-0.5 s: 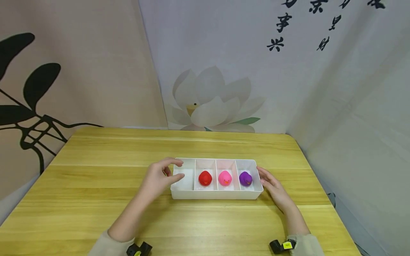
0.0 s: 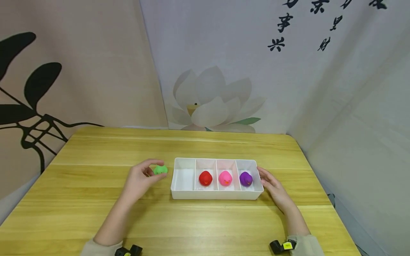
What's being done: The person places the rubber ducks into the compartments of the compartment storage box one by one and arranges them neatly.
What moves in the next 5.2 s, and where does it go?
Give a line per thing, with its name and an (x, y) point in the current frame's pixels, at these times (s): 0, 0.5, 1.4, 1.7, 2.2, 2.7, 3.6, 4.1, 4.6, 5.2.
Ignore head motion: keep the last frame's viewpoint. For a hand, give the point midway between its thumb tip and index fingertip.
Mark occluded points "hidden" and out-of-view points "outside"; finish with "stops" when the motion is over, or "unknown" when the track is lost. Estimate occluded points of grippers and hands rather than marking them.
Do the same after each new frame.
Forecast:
green rubber duck: (161, 171) (161, 171) (161, 171) (161, 171) (161, 172) (161, 170) (165, 167) (172, 170) (179, 173) (182, 173)
left hand: (162, 169) (154, 169) (157, 171) (157, 172) (157, 172) (157, 170) (162, 168) (169, 171) (175, 174) (178, 175)

